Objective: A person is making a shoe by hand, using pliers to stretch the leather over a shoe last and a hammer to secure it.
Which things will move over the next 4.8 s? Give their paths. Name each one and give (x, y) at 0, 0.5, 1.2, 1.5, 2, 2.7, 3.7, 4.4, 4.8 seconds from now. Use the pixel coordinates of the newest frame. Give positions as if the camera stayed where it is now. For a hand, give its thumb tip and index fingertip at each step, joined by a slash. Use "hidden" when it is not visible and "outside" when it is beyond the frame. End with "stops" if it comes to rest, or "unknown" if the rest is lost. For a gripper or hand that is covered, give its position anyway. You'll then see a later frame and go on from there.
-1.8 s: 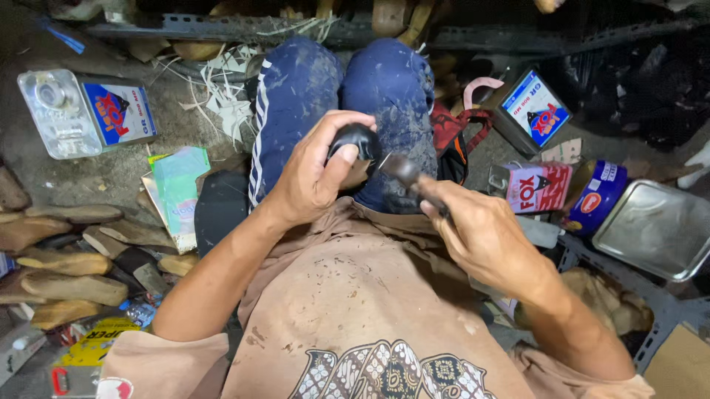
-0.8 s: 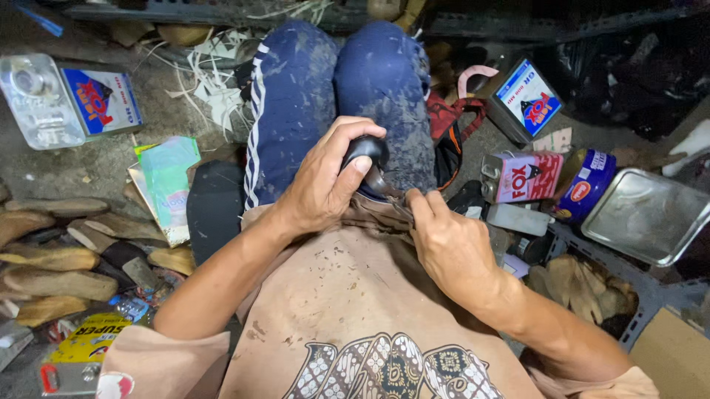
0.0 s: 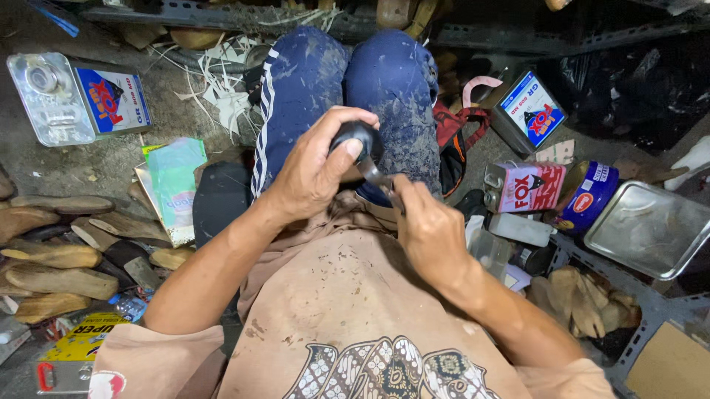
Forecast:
black leather shoe on a wooden last: (356, 146) (346, 147) (365, 179) (360, 176) (357, 150) (368, 144) (330, 145) (322, 143) (317, 141)
black-handled metal pincer pliers: (388, 190) (383, 192) (396, 224) (392, 215) (415, 227) stops
wooden-handled cobbler's hammer: (558, 3) (558, 3) (558, 3) (558, 3) outside (453, 114) (445, 127) (393, 147) (348, 142)
left hand: (355, 143)/(374, 118) (353, 144)/(366, 116) (372, 183)/(386, 156) (373, 180)/(382, 153) (372, 155)/(366, 96) (388, 150)/(372, 83) (313, 120)/(266, 68) (315, 129)/(275, 84) (317, 133)/(273, 81)
right hand: (401, 201)/(395, 186) (388, 206)/(384, 187) (397, 238)/(400, 237) (382, 226)/(387, 227) outside (413, 143)/(395, 122) (474, 135)/(442, 89) (361, 164)/(361, 206) (352, 160)/(348, 160)

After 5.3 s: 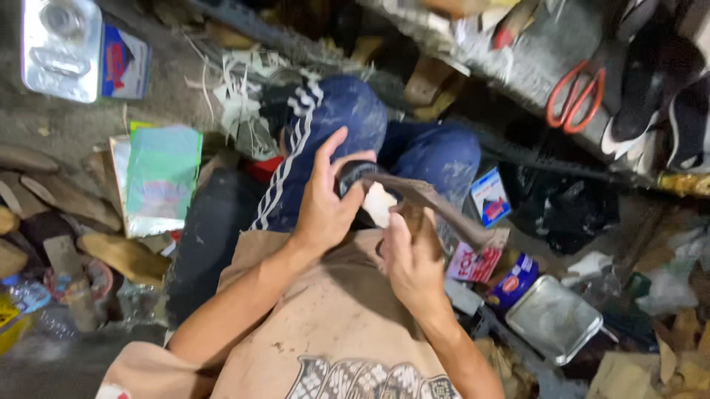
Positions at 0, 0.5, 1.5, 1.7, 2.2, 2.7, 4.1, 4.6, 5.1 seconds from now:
black leather shoe on a wooden last: (367, 193) (364, 190) (377, 202) (390, 198) (411, 194) (405, 200) (407, 195) (405, 200) (419, 245)
wooden-handled cobbler's hammer: (419, 205) (405, 208) (504, 214) (514, 203) (485, 205) (494, 202) (566, 173) (499, 201) (550, 279)
left hand: (365, 185)/(346, 129) (367, 181)/(346, 129) (397, 183)/(407, 112) (434, 165)/(445, 143) (437, 119)/(462, 149) (429, 120)/(452, 150) (427, 168)/(430, 123) (418, 174)/(434, 117) (432, 263)/(446, 190)
right hand: (401, 217)/(393, 214) (390, 211)/(387, 218) (474, 212)/(462, 204) (478, 201)/(465, 204) (477, 214)/(471, 220) (463, 200)/(459, 225) (481, 177)/(469, 145) (445, 215)/(440, 241) (505, 266)/(497, 253)

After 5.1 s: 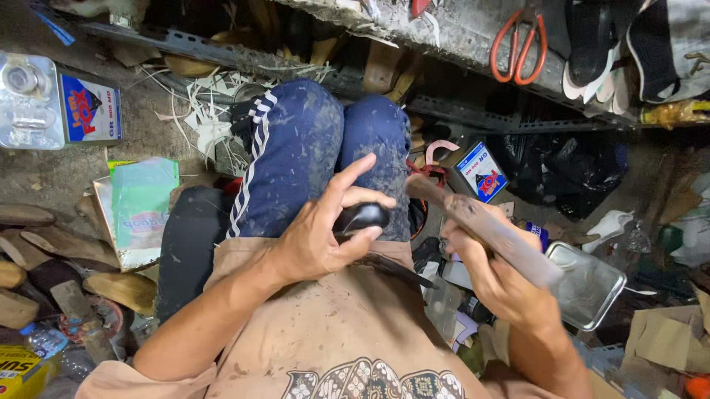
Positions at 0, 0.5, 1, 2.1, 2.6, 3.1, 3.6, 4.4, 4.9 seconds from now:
black leather shoe on a wooden last: (359, 219) (355, 227) (336, 219) (290, 206) (280, 205) (279, 211) (279, 202) (285, 207) (339, 222)
wooden-handled cobbler's hammer: (475, 224) (440, 255) (448, 223) (374, 231) (385, 239) (335, 184) (361, 222) (367, 205) (440, 198)
left hand: (376, 235)/(376, 160) (384, 239)/(371, 162) (345, 229)/(349, 158) (298, 223)/(269, 147) (284, 218)/(252, 142) (294, 221)/(269, 153) (282, 216)/(247, 144) (279, 217)/(241, 141) (360, 256)/(355, 201)
right hand: (454, 227)/(445, 215) (426, 264)/(420, 246) (421, 234)/(410, 214) (354, 230)/(340, 221) (359, 248)/(354, 233) (322, 204)/(319, 193) (336, 225)/(347, 240) (366, 218)/(355, 209) (424, 199)/(417, 235)

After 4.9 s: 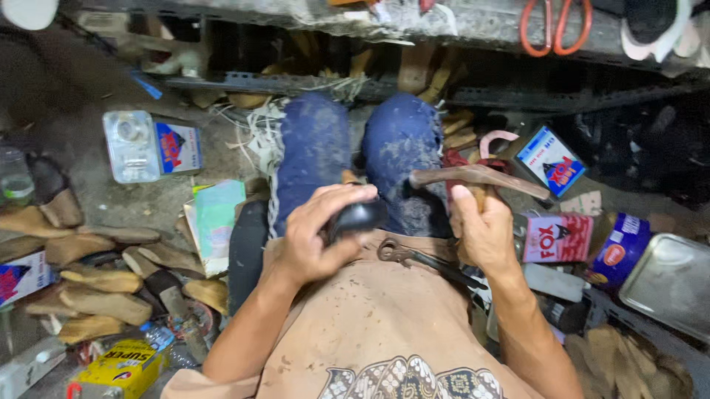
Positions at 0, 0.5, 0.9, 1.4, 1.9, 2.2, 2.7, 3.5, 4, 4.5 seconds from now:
black leather shoe on a wooden last: (354, 215) (399, 204) (379, 163) (379, 165) (363, 179) (339, 156) (339, 157) (343, 159) (347, 175) (375, 199)
black-handled metal pincer pliers: (422, 260) (422, 260) (422, 260) (422, 260) (422, 260) (422, 260) (422, 260) (422, 260) (422, 260) (468, 273)
wooden-handled cobbler's hammer: (475, 186) (507, 200) (512, 183) (495, 118) outside (539, 19) stops
left hand: (376, 246)/(368, 194) (370, 233)/(374, 186) (363, 199)/(342, 161) (366, 198)/(345, 162) (361, 213)/(361, 186) (311, 163)/(311, 134) (296, 146)/(345, 131) (299, 145)/(349, 131) (298, 151)/(359, 137) (338, 171)/(389, 173)
right hand: (456, 189)/(452, 227) (490, 199)/(489, 228) (490, 185)/(490, 216) (477, 126)/(486, 166) (506, 11)/outside (455, 75)/(456, 52) (408, 115)/(411, 102) (411, 116)/(413, 104) (437, 196)/(436, 192) (476, 264)/(465, 259)

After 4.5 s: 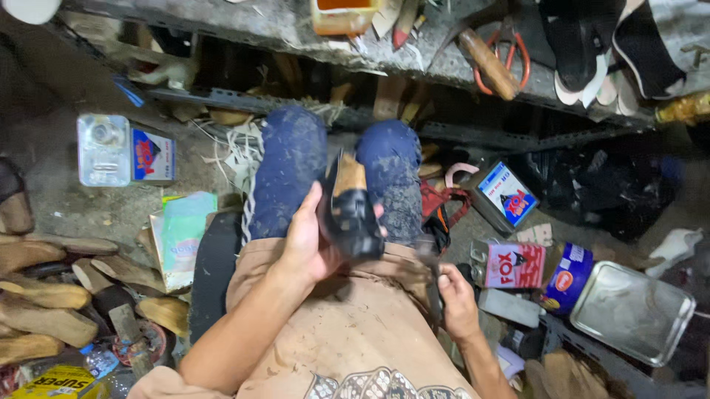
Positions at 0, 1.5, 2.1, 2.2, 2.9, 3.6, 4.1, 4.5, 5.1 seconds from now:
black leather shoe on a wooden last: (351, 208) (389, 177) (385, 157) (386, 172) (395, 187) (393, 186) (402, 195) (379, 176) (389, 190)
black-handled metal pincer pliers: (435, 286) (429, 189) (435, 255) (426, 254) (439, 209) (440, 204) (452, 210) (426, 245) (443, 217)
left hand: (318, 180)/(364, 186) (377, 175)/(397, 153) (391, 174)/(395, 131) (386, 184)/(395, 145) (393, 203)/(405, 162) (394, 201)/(402, 162) (402, 216)/(414, 171) (382, 195)/(387, 153) (392, 208)/(401, 166)
right hand: (442, 278)/(432, 275) (432, 208)/(428, 227) (439, 258)/(422, 269) (420, 257)/(417, 280) (444, 222)/(433, 243) (444, 216)/(444, 241) (494, 224)/(468, 196) (431, 263)/(430, 256) (446, 231)/(435, 255)

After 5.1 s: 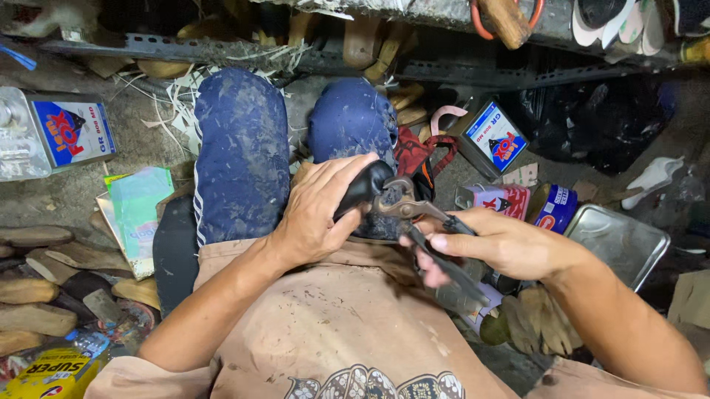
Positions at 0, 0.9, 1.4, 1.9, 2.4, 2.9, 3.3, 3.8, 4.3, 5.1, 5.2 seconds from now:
black leather shoe on a wooden last: (362, 186) (372, 201) (372, 209) (343, 187) (370, 204) (343, 182) (350, 200) (331, 182) (333, 179) (337, 184) (337, 184)
black-handled metal pincer pliers: (427, 227) (428, 250) (434, 246) (385, 226) (430, 251) (387, 221) (386, 239) (376, 237) (376, 207) (377, 215) (376, 217)
left hand: (367, 206)/(375, 156) (371, 216)/(372, 164) (367, 225)/(365, 174) (347, 205)/(359, 164) (361, 224)/(379, 182) (341, 204)/(355, 150) (351, 240)/(357, 170) (324, 187)/(339, 152) (324, 177)/(345, 142) (329, 188)/(348, 151) (329, 189)/(348, 152)
right hand: (431, 244)/(418, 268) (435, 267)/(414, 257) (439, 275)/(448, 285) (378, 240)/(376, 236) (429, 270)/(429, 296) (383, 242)/(383, 215) (385, 249)/(384, 245) (384, 255)/(374, 239) (383, 219)/(365, 217) (386, 234)/(378, 243) (383, 235)/(376, 218)

